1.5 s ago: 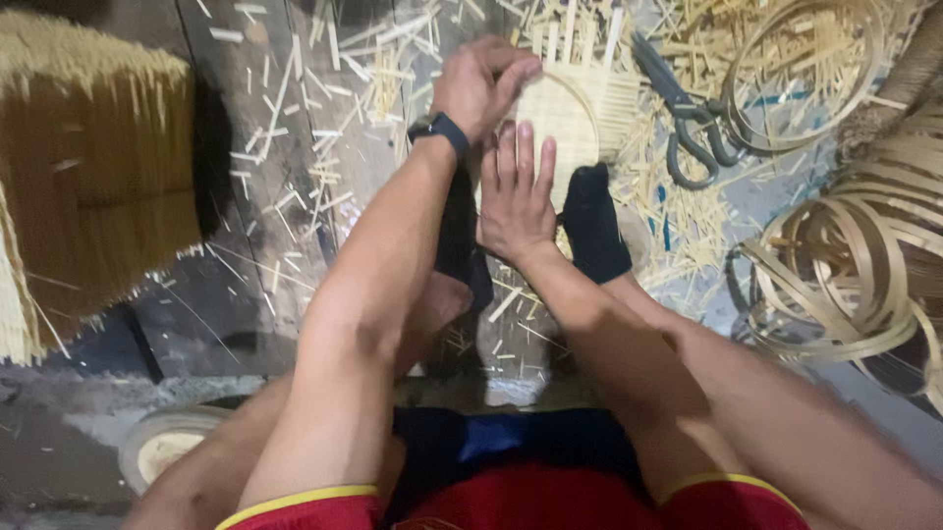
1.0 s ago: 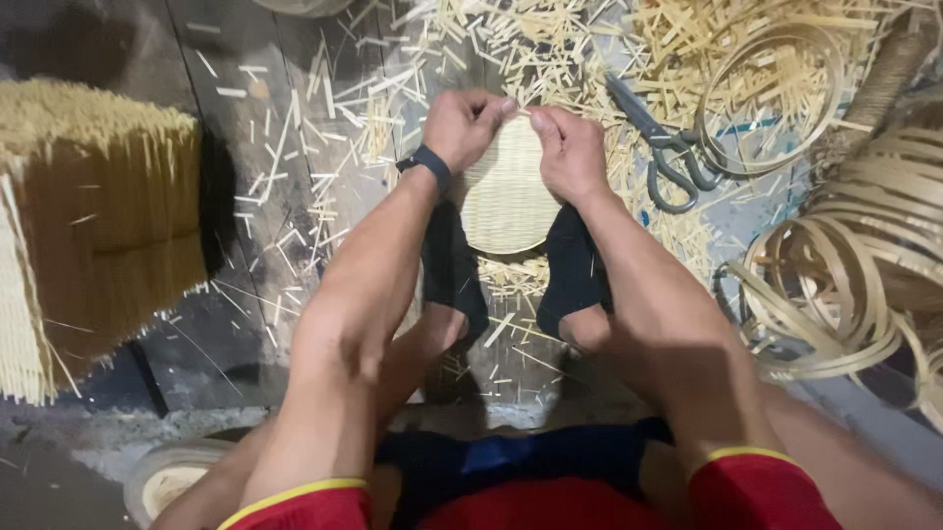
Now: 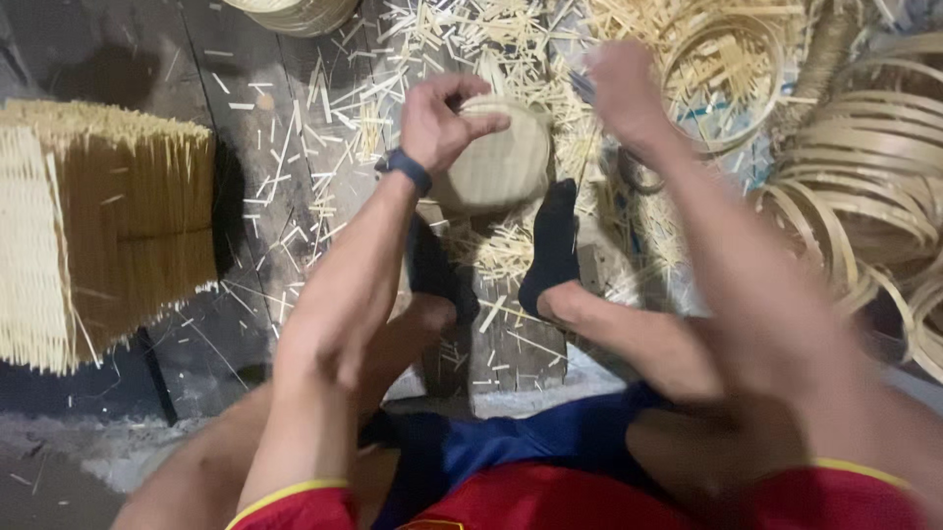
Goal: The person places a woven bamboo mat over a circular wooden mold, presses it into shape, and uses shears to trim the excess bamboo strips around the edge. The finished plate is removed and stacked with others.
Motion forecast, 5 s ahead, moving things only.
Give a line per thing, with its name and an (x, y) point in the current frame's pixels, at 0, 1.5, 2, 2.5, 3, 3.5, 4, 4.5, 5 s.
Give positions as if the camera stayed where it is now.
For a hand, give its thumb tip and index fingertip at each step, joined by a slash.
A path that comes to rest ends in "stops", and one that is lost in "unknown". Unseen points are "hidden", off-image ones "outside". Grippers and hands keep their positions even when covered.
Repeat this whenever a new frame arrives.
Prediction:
large metal shears: (619, 121) (611, 176) (581, 192) (561, 174) (550, 159) (567, 159) (562, 164) (548, 165) (557, 162)
round wooden mold: hidden (473, 188) (470, 185) (472, 195) (471, 199) (469, 200) (473, 203) (472, 209) (477, 201)
woven bamboo mat: (494, 153) (480, 193) (474, 190) (473, 198) (472, 204) (470, 202) (473, 203) (472, 209) (477, 201)
left hand: (495, 123)/(480, 96) (507, 225)/(460, 167) (510, 222)/(470, 169) (510, 229)/(486, 167) (496, 244)/(500, 181) (499, 247)/(483, 183) (495, 251)/(502, 194) (511, 249)/(467, 178) (496, 248)/(496, 178)
right hand: (593, 61)/(589, 71) (582, 218)/(596, 220) (570, 220)/(600, 217) (575, 184)/(595, 165) (584, 183)/(599, 168) (586, 172)/(602, 163) (576, 172)/(591, 152) (579, 184)/(595, 150) (584, 182)/(589, 164)

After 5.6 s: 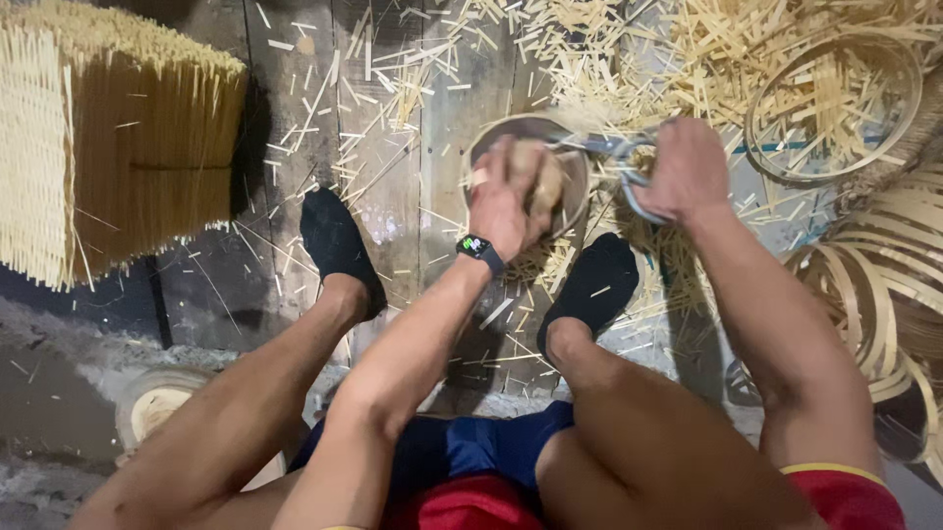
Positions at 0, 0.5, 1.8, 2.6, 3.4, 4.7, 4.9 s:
large metal shears: (613, 147) (610, 143) (698, 96) stops
round wooden mold: (526, 177) (528, 180) (535, 200) (535, 192) (559, 196) (663, 191) (652, 186)
woven bamboo mat: (526, 177) (528, 180) (536, 200) (535, 192) (554, 177) outside outside
thin bamboo hoop: hidden hidden (534, 200) (534, 191) (554, 175) outside outside
left hand: (542, 222)/(544, 144) (527, 225)/(568, 162) (501, 151)/(485, 150) (495, 223)/(497, 215) (538, 176)/(544, 162) outside outside
right hand: (635, 166)/(661, 144) (644, 160)/(661, 143) (592, 201)/(602, 194) (583, 222)/(587, 227) (541, 215)/(581, 180) (683, 216)/(700, 182) (677, 211)/(690, 177)

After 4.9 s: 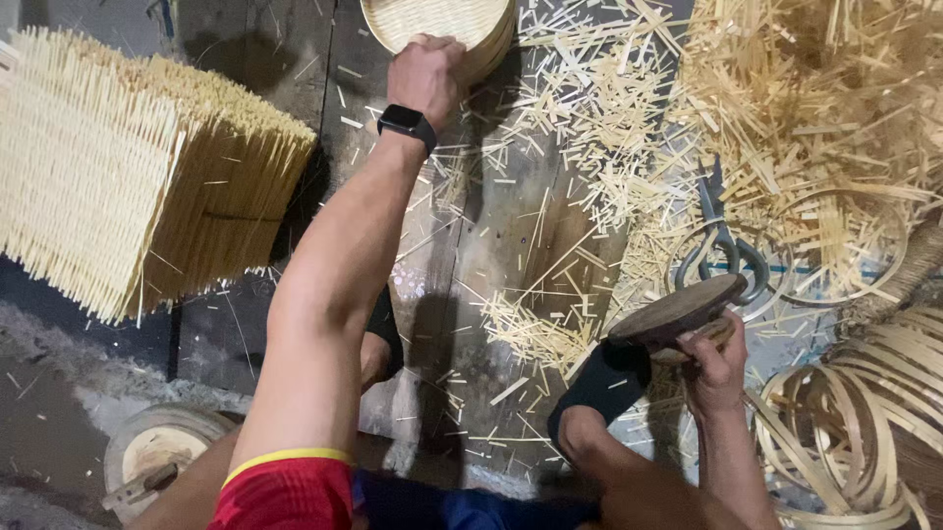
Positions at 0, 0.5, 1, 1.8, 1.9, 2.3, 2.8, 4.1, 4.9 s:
round wooden mold: (676, 312) (573, 272) (554, 259) (551, 257) (551, 257) (551, 257) (551, 257) hidden hidden
woven bamboo mat: (435, 15) (454, 39) stops
woven bamboo mat: (81, 177) (81, 177) (81, 177) (109, 193) (115, 194) (152, 205) (416, 201) (589, 275) (589, 275)
thin bamboo hoop: (435, 15) (454, 27) stops
thin bamboo hoop: (729, 271) (729, 271) (729, 271) (729, 271) (729, 271) (729, 271) hidden (726, 280) (692, 299)
left hand: (436, 64)/(461, 48) (521, 233)/(530, 240) (241, 171)/(199, 143) (236, 223)/(180, 221) (212, 213)/(163, 204) (96, 257)/(86, 262) (254, 160)/(260, 176) (471, 223)/(436, 190) (608, 254)/(644, 267)
right hand: (694, 338)/(706, 307) (648, 272)/(600, 258) (600, 289)/(590, 297) (603, 289)/(593, 303) (601, 290)/(592, 304) (603, 292)/(591, 304) (665, 280)/(639, 271) (797, 282)/(801, 288) (894, 355)/(821, 303)

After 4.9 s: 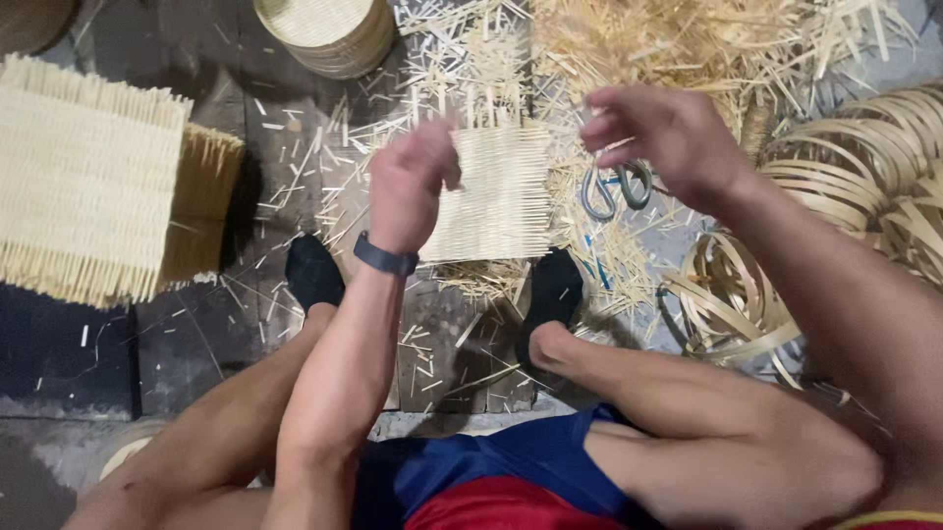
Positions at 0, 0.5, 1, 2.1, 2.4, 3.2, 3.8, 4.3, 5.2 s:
woven bamboo mat: (479, 191) (479, 191) (479, 191) (479, 191) (479, 191) (481, 186) (472, 185) (476, 199) (490, 209)
thin bamboo hoop: (558, 194) (497, 184) (479, 200) (475, 212) (475, 216) (481, 206) (477, 203) (478, 211) hidden
left hand: (441, 130)/(472, 136) (408, 104)/(434, 127) (404, 128)/(398, 160) (424, 210)/(416, 205) (425, 214)/(419, 212) (466, 157)/(467, 151) (470, 144)/(470, 153) (470, 150)/(456, 168) (469, 243)/(455, 213)
right hand: (612, 114)/(584, 115) (564, 104)/(552, 133) (544, 129)/(554, 165) (523, 199)/(527, 194) (525, 204)/(529, 198) (457, 267)/(450, 211) (489, 146)/(486, 147) (499, 148)/(500, 179) (606, 212)/(625, 188)

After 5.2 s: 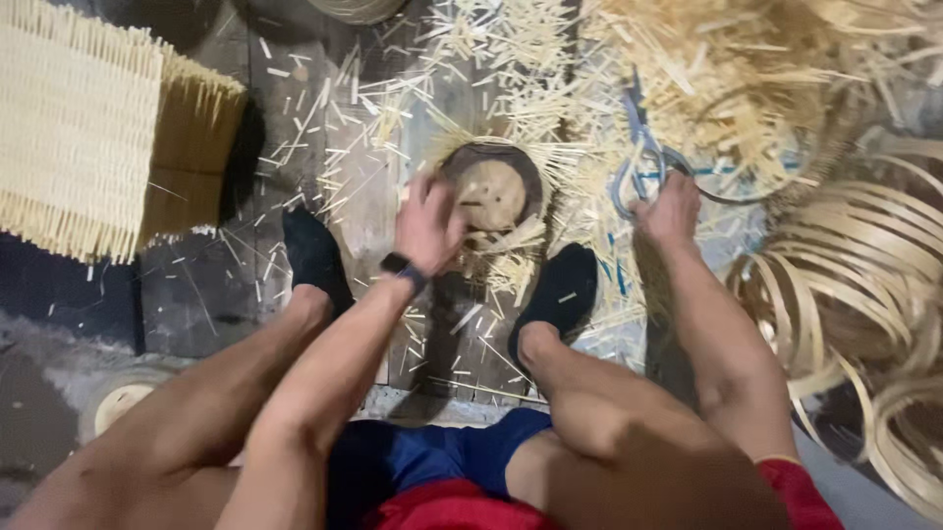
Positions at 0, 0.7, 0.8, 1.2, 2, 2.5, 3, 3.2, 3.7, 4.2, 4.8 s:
large metal shears: (645, 147) (593, 204) (538, 211) (583, 205) (585, 182) (569, 174) (574, 176) (579, 176) (557, 165) (575, 178) (569, 189)
round wooden mold: (492, 188) (486, 172) (480, 169) (485, 172) (492, 186) (491, 183) (496, 185) (492, 187) (484, 185) (481, 189) (487, 192)
woven bamboo mat: (495, 194) (485, 177) (479, 174) (484, 178) (491, 188) (488, 185) (493, 184) (492, 186) (483, 181) (480, 188) (487, 191)
left hand: (474, 223)/(461, 187) (497, 223)/(494, 154) (507, 218)/(495, 155) (515, 214)/(505, 163) (489, 233)/(516, 191) (515, 222)/(486, 160) (497, 234)/(494, 164) (490, 236)/(505, 170) (500, 220)/(474, 155) (477, 235)/(495, 170) (511, 227)/(485, 161)
right hand: (639, 198)/(667, 174) (536, 222)/(539, 223) (527, 238)/(531, 242) (577, 228)/(608, 219) (589, 199)/(615, 180) (589, 201)/(617, 179) (595, 201)/(611, 201) (594, 191)/(611, 171) (582, 190)/(605, 165) (583, 198)/(611, 198) (586, 211)/(616, 192)

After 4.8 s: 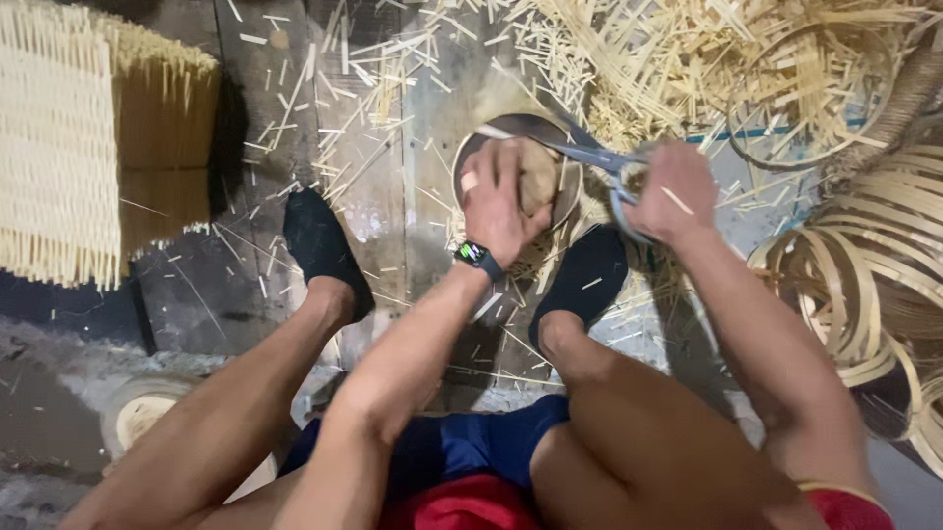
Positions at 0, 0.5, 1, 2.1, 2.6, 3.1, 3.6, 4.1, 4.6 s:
large metal shears: (607, 160) (602, 151) (611, 153) (704, 113) stops
round wooden mold: (517, 174) (513, 173) (508, 174) (514, 179) (531, 189) (530, 186) (531, 168) (546, 178) (556, 165)
woven bamboo mat: (517, 174) (513, 173) (508, 174) (514, 176) (531, 186) (531, 183) (531, 168) (538, 160) (548, 144)
thin bamboo hoop: (517, 174) (513, 173) (508, 174) (514, 176) (531, 186) (531, 183) (531, 168) (538, 160) (548, 144)
left hand: (544, 213)/(515, 138) (535, 221)/(528, 147) (540, 224)/(523, 148) (493, 136)/(477, 112) (524, 144)/(518, 117) (480, 171)/(474, 165) (487, 200)/(491, 198) (495, 200)/(496, 176) (514, 132)/(517, 157)
right hand: (627, 185)/(662, 163) (629, 185)/(645, 157) (632, 169)/(648, 154) (678, 174)/(718, 140) (579, 159)/(584, 162) (582, 198)/(579, 201) (574, 206)/(573, 214) (587, 197)/(598, 183) (548, 204)/(590, 166)

